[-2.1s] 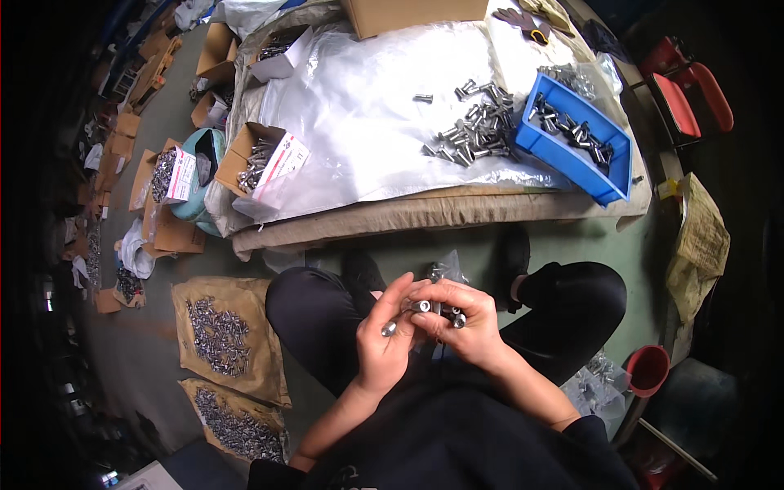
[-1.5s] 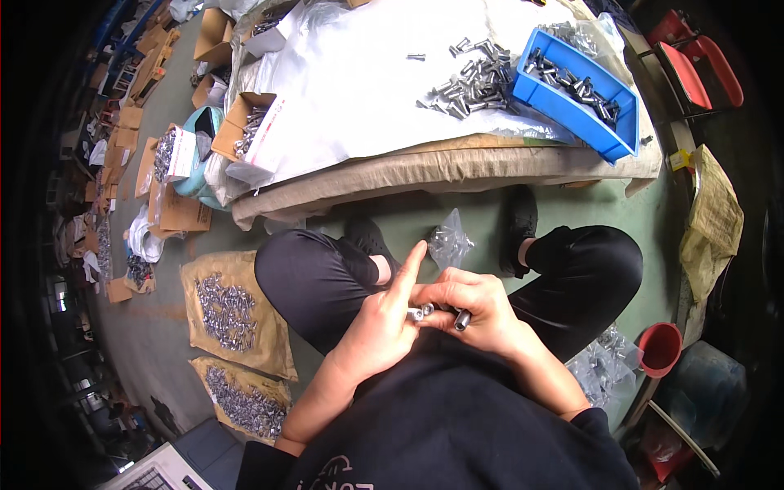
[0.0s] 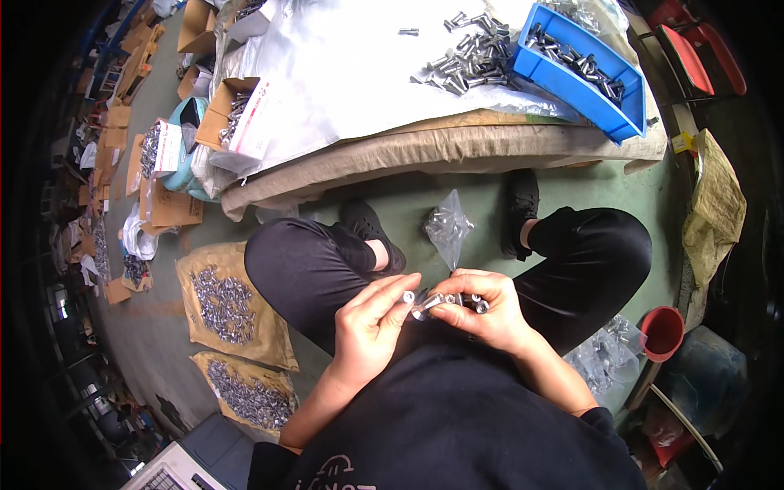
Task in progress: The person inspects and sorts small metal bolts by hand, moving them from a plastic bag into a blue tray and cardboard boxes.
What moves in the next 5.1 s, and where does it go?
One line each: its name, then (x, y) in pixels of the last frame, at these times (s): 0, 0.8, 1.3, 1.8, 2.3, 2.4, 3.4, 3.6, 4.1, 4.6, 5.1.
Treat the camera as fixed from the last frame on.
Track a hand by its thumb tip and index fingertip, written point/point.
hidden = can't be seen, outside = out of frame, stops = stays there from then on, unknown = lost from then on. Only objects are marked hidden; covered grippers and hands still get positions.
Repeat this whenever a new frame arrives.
handful of steel bolts: (441, 301) (394, 283) (421, 299) (431, 327) (413, 299) (412, 299) (404, 295) stops
left hand: (409, 300)/(413, 277) (399, 258)/(424, 258) (407, 272)/(431, 268) (437, 290)/(449, 289) (430, 305)/(425, 286) (430, 305)/(425, 286) (411, 300)/(411, 273) (411, 299)/(411, 275) (405, 290)/(406, 280) (411, 297)/(409, 279) (402, 288)/(409, 276)
right hand: (436, 312)/(434, 298) (395, 323)/(394, 288) (504, 245)/(445, 232) (470, 267)/(429, 226) (453, 283)/(447, 276) (453, 284)/(447, 276) (444, 296)/(439, 268) (445, 292)/(438, 263) stops

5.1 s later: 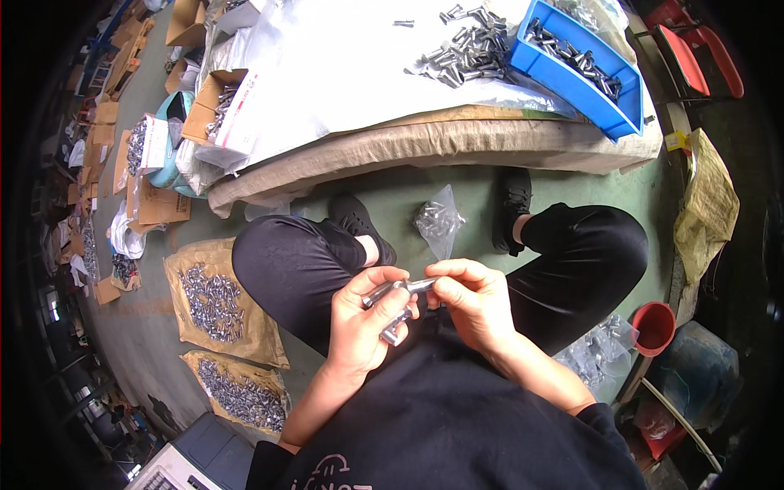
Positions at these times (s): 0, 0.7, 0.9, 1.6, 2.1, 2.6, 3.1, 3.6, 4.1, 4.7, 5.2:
handful of steel bolts: (397, 299) (402, 304) (403, 301) (393, 290) (392, 293) (389, 306) (393, 297) (396, 294) (396, 294) (394, 300) (397, 324)
left hand: (397, 288)/(403, 275) (386, 272)/(408, 269) (392, 281)/(408, 275) (404, 292)/(396, 262) (396, 293)/(395, 265) (382, 282)/(394, 270) (390, 290)/(397, 268) (397, 287)/(403, 275) (403, 287)/(401, 267) (409, 297)/(412, 281) (399, 294)/(408, 246)
right hand: (439, 288)/(430, 267) (433, 289)/(424, 277) (441, 283)/(427, 267) (436, 287)/(427, 270) (436, 288)/(431, 271) (458, 289)/(448, 277) (425, 282)/(423, 273) (433, 283)/(427, 263) (430, 288)/(428, 264) (431, 288)/(430, 260) (416, 290)/(409, 289)

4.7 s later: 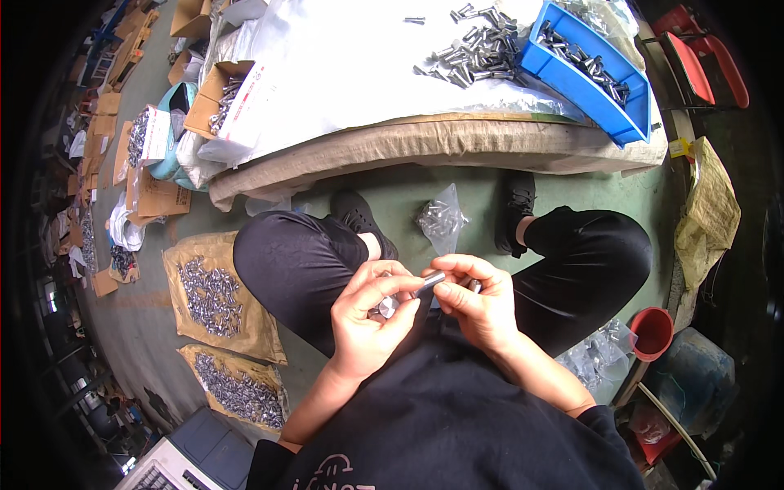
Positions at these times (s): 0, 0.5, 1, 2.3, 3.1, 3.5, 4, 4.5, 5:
handful of steel bolts: (399, 300) (402, 325) (396, 309) (396, 321) (410, 305) (421, 290) (423, 288) (421, 290) (456, 291)
left hand: (414, 298)/(418, 282) (405, 294)/(414, 246) (383, 281)/(406, 279) (398, 289)/(410, 266) (389, 284)/(415, 287) (407, 296)/(411, 277) (409, 297)/(408, 267) (400, 288)/(409, 264) (400, 283)/(415, 264)
right hand: (437, 289)/(436, 260) (422, 291)/(414, 289) (433, 288)/(428, 270) (465, 273)/(452, 274) (436, 301)/(438, 283) (436, 294)/(436, 274) (434, 295)/(436, 273) (430, 303)/(435, 280) (468, 270)/(459, 267)

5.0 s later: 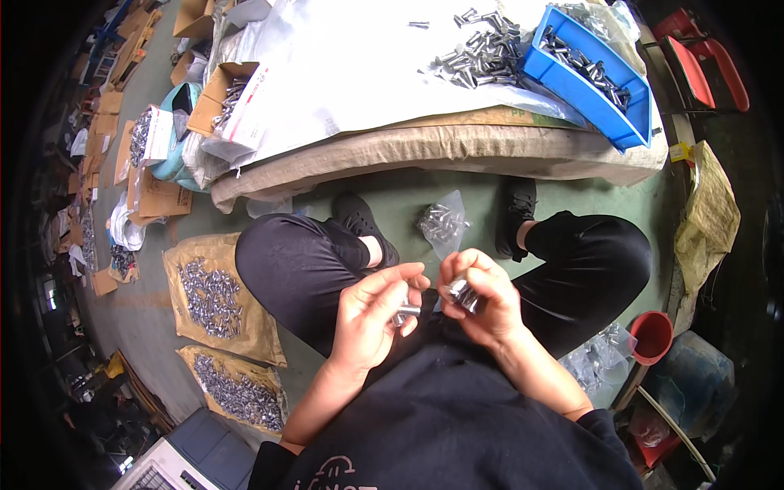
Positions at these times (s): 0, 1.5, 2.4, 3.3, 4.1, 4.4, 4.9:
handful of steel bolts: (458, 294) (429, 289) (449, 299) (429, 289) (433, 292) (444, 294) (445, 310)
left hand: (403, 286)/(417, 267) (403, 292)/(405, 267) (389, 287)/(400, 266) (389, 277)/(400, 261) (401, 290)/(402, 266) (406, 292)/(406, 270) (383, 276)/(394, 254)
right hand: (470, 274)/(462, 270) (433, 295)/(434, 273) (457, 273)/(445, 271) (429, 287)/(427, 270) (431, 293)/(427, 270) (434, 288)/(428, 268) (440, 281)/(432, 287)

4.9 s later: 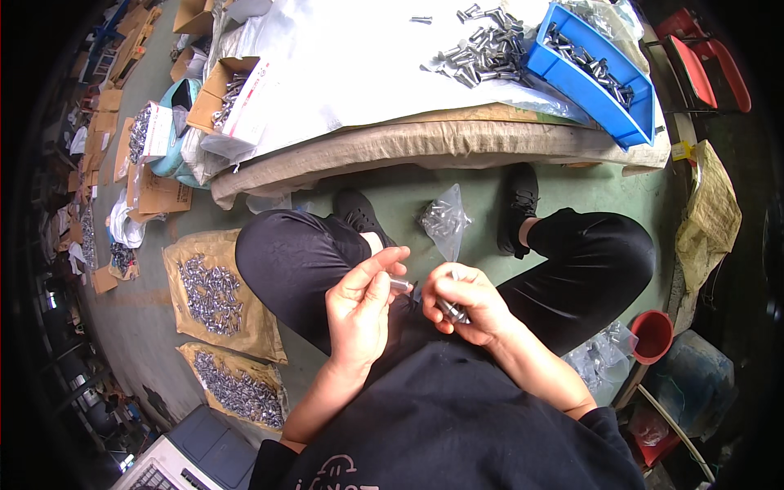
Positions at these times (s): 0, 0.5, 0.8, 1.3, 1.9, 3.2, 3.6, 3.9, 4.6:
handful of steel bolts: (448, 307) (439, 297) (448, 291) (447, 293) (445, 294) (444, 286) (451, 286) (454, 279) (454, 279)
left hand: (385, 273)/(397, 251) (394, 275)/(400, 255) (397, 281)/(402, 264) (405, 287)/(405, 270) (407, 290)/(407, 259) (405, 284)/(399, 260) (400, 279)/(400, 260) (403, 286)/(404, 263) (411, 287)/(406, 265)
right hand: (443, 278)/(435, 284) (421, 293)/(422, 280) (428, 295)/(434, 274) (437, 290)/(433, 271) (447, 279)/(438, 270) (421, 291)/(417, 279) (422, 291)/(426, 272) (430, 288)/(433, 264) (431, 288)/(432, 266)

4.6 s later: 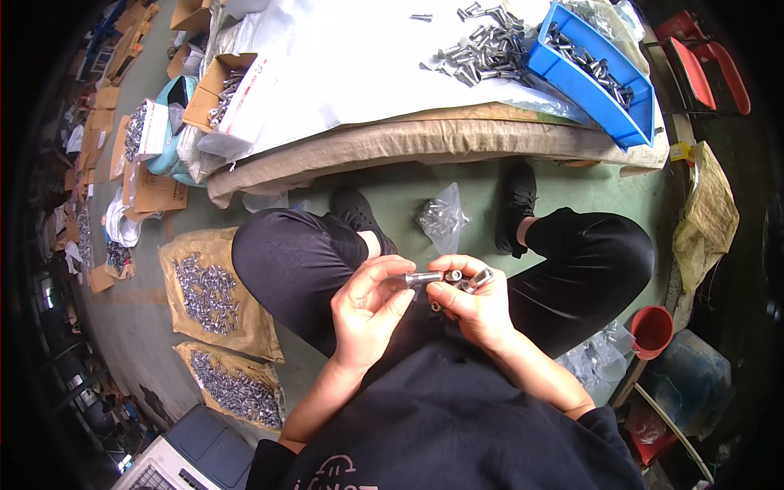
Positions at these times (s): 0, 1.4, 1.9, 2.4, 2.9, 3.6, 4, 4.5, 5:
handful of steel bolts: (454, 279) (440, 226) hidden hidden hidden hidden hidden hidden hidden
single steel bolt: hidden (386, 199) hidden hidden hidden (382, 260) (465, 221) hidden hidden
left hand: (412, 287)/(406, 265) (422, 224)/(418, 234) (401, 222)/(403, 228) (406, 253)/(401, 246) (401, 273)/(400, 273) (402, 259)/(398, 266) (467, 232)/(462, 226) (431, 222)/(414, 207) (398, 228)/(402, 222)
right hand: (431, 288)/(432, 266) (443, 230)/(442, 224) (460, 231)/(459, 224) (474, 235)/(488, 223) (481, 224)/(483, 224) (480, 224)/(483, 223) (469, 224)/(474, 221) (478, 226)/(479, 227) (471, 222)/(475, 232)

